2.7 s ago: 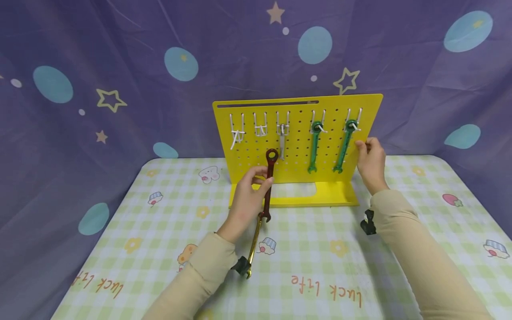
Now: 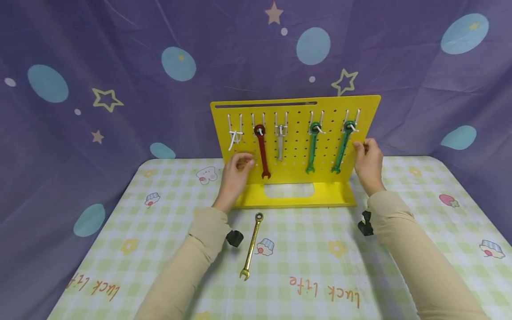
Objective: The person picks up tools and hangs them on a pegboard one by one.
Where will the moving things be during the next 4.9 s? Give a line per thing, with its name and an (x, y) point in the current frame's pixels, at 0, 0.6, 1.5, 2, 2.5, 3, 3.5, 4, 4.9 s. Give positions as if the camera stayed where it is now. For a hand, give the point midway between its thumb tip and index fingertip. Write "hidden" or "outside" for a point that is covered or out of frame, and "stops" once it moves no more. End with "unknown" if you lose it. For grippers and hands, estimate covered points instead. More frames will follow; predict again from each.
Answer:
gold wrench: (252, 246) (252, 246) (252, 246) (253, 246) (247, 242) (244, 236) (241, 218) (236, 208) (231, 183)
left hand: (247, 159) (247, 185) (250, 224) (249, 234) (246, 236) (244, 229) (239, 210) (233, 200) (227, 180)

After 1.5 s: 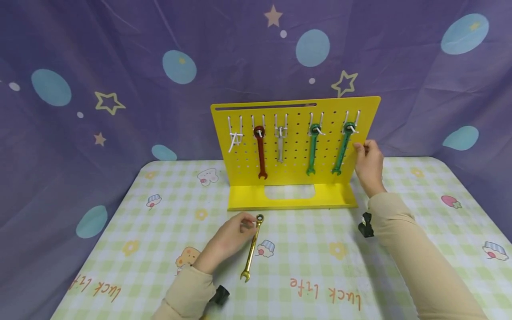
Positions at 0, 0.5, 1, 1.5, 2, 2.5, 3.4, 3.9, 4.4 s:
gold wrench: (253, 248) (253, 248) (248, 243) (245, 237) (242, 219) (236, 209) (231, 184) (232, 177) (234, 168)
left hand: (251, 225) (250, 235) (246, 237) (245, 230) (239, 212) (233, 201) (227, 181) (228, 172) (229, 164)

